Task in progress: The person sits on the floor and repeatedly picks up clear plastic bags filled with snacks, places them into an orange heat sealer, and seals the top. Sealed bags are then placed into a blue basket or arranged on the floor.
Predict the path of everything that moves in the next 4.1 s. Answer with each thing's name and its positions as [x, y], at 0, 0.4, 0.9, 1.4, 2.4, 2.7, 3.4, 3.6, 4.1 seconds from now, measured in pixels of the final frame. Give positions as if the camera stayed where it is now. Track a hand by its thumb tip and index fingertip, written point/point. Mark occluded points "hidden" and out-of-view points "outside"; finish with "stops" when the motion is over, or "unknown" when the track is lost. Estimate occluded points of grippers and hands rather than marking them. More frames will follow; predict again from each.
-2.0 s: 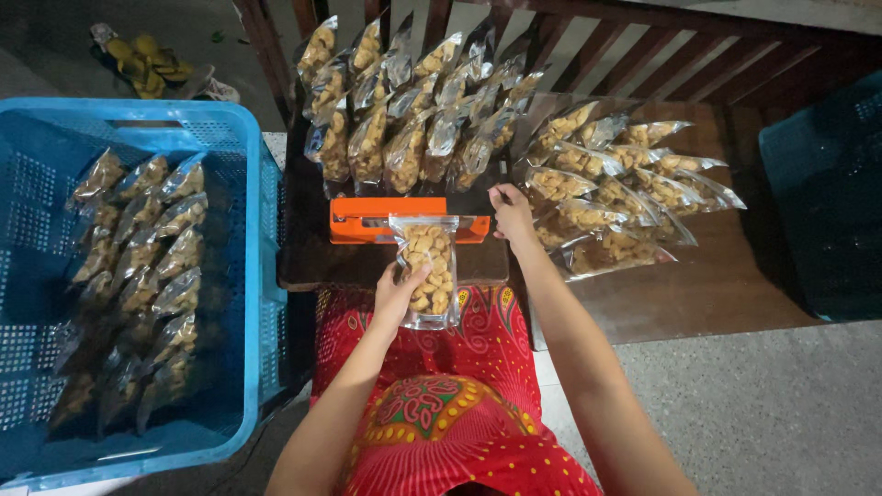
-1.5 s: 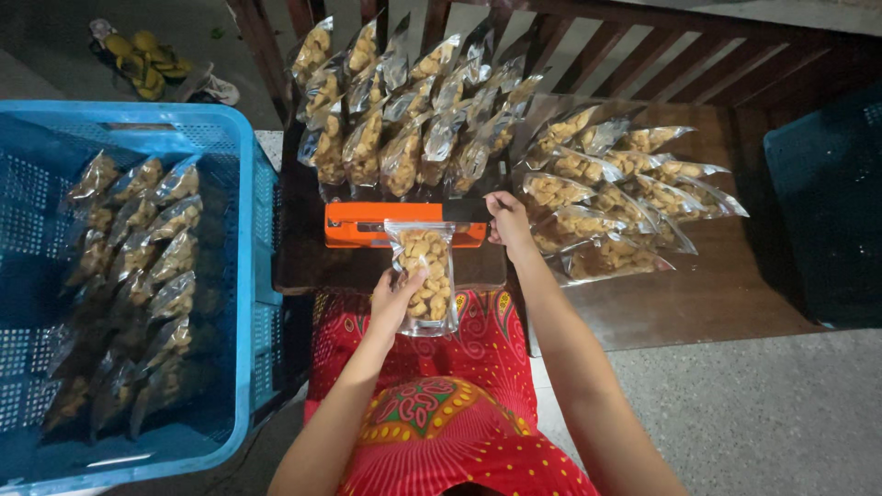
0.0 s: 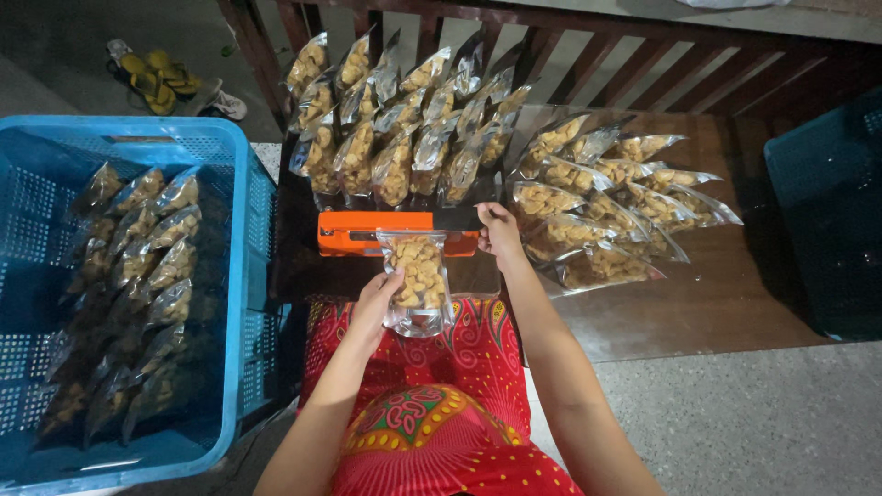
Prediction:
left hand: [398, 270]/[406, 277] [400, 282]/[400, 283] [414, 309]/[378, 281] [412, 308]/[382, 280] [419, 301]/[402, 263] [421, 322]/[393, 268] [407, 344]/[415, 309] [408, 345]/[417, 311] [409, 334]/[416, 306]
right hand: [480, 207]/[477, 209] [480, 208]/[479, 212] [466, 225]/[463, 207] [465, 257]/[464, 219] [464, 230]/[463, 222] stops

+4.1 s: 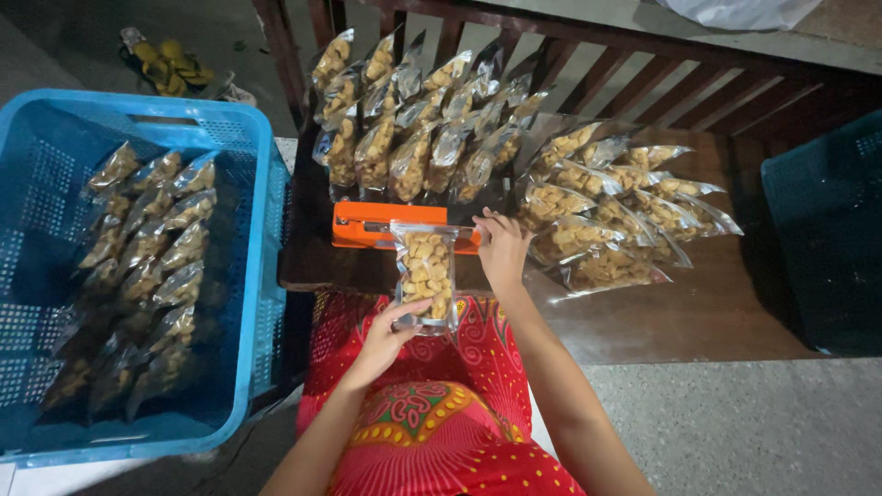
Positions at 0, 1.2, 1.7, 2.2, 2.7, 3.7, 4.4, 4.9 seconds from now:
clear snack bag: [426, 276] [413, 285] [320, 300] [81, 275] [98, 229] [145, 188] [185, 189] [221, 189]
clear snack bag: [611, 271] [611, 271] [611, 271] [611, 271] [611, 271] [611, 271] [611, 271] [625, 294]
left hand: [420, 331]/[429, 304] [406, 358]/[424, 330] [338, 345]/[300, 301] [177, 276]/[124, 253] [198, 234]/[165, 227] [194, 186]/[195, 178] [254, 158]/[253, 149] [475, 259]/[480, 247]
right hand: [482, 229]/[477, 220] [442, 290]/[429, 284] [373, 305]/[375, 270] [163, 258]/[142, 194] [172, 187]/[152, 186] [177, 183]/[167, 174] [559, 246]/[559, 226] [665, 309]/[669, 297]

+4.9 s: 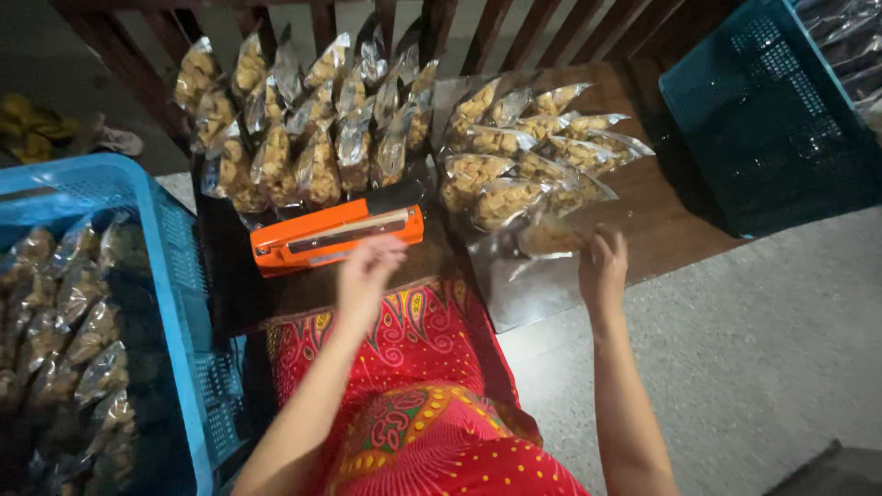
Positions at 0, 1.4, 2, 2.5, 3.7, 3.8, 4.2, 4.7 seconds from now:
clear snack bag: [551, 240] [357, 295] stops
orange heat sealer with black handle: [338, 234] [329, 249] stops
left hand: [396, 255]/[397, 241] [345, 298]/[324, 280] [347, 298]/[320, 281] [380, 343]/[343, 289] [366, 348]/[353, 303] [365, 350]/[352, 305] [367, 354]/[338, 305] [366, 356]/[339, 311]
right hand: [584, 244]/[583, 232] [398, 210]/[406, 210] [401, 213]/[404, 216] [402, 233]/[388, 213] [389, 220]/[389, 219] [389, 220]/[390, 219] [380, 234]/[389, 221] [399, 239]/[390, 219]

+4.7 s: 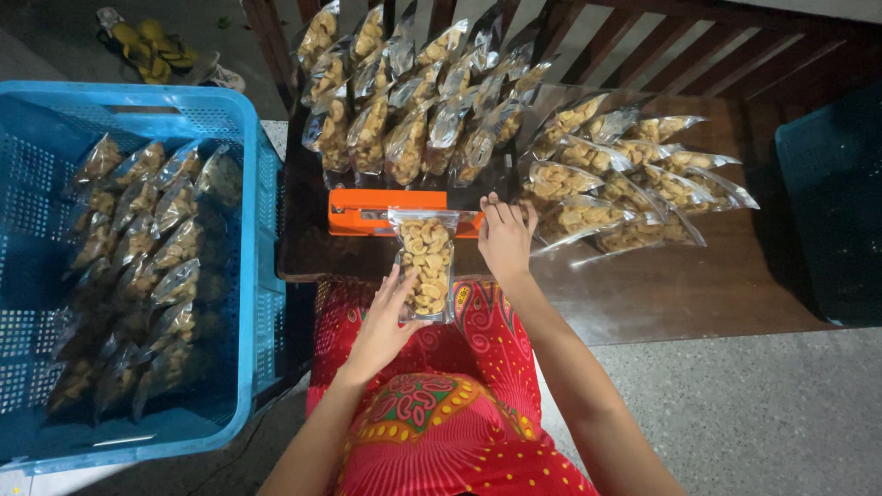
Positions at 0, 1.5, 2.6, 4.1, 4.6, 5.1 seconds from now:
left hand: [426, 323]/[414, 272] [423, 325]/[413, 273] [426, 319]/[416, 269] [428, 317]/[402, 259] [424, 321]/[413, 274] [419, 315]/[408, 273]

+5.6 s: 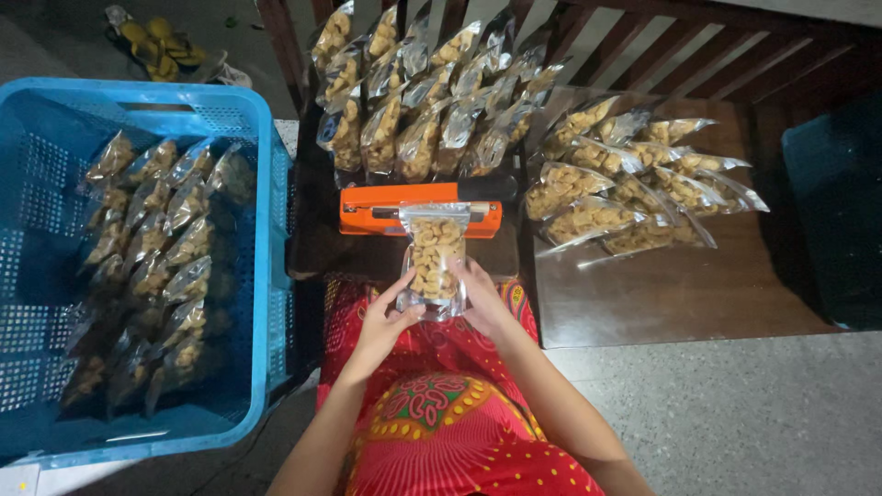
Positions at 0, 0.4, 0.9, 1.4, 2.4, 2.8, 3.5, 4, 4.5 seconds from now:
clear snack bag: [436, 260] [439, 262] [438, 293] [239, 259] [210, 243] [189, 213] [231, 211] [262, 209] [262, 209]
clear snack bag: [587, 222] [587, 222] [587, 222] [587, 222] [587, 222] [587, 222] [587, 222] [608, 232] [505, 291]
left hand: [421, 312]/[413, 274] [416, 316]/[412, 276] [407, 308]/[409, 290] [277, 278]/[229, 248] [262, 245]/[269, 235] [243, 227]/[250, 214] [282, 202]/[282, 190] [543, 260]/[545, 231] [522, 308]/[516, 265]
right hand: [456, 261]/[443, 256] [446, 273]/[446, 258] [458, 321]/[457, 288] [318, 261]/[304, 178] [231, 242]/[212, 238] [218, 239]/[190, 221] [662, 257]/[665, 228] [661, 238]/[665, 233] [569, 235]/[571, 228]

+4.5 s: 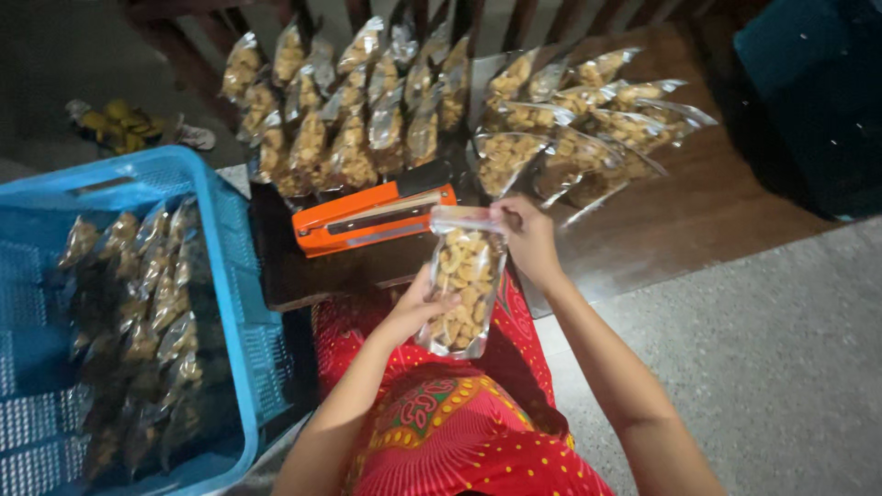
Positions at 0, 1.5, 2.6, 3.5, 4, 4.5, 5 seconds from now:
clear snack bag: [462, 281] [403, 275] [397, 269] stops
left hand: [461, 298]/[452, 255] [391, 270]/[370, 258] [405, 310]/[378, 266] [407, 332]/[379, 278] [405, 332]/[382, 278] [410, 327]/[380, 274] [407, 315]/[375, 271]
right hand: [493, 214]/[494, 205] [443, 190]/[453, 186] [441, 199]/[441, 195] [437, 206]/[439, 189] [442, 205]/[442, 189] [436, 199]/[444, 190] [430, 197]/[445, 190]

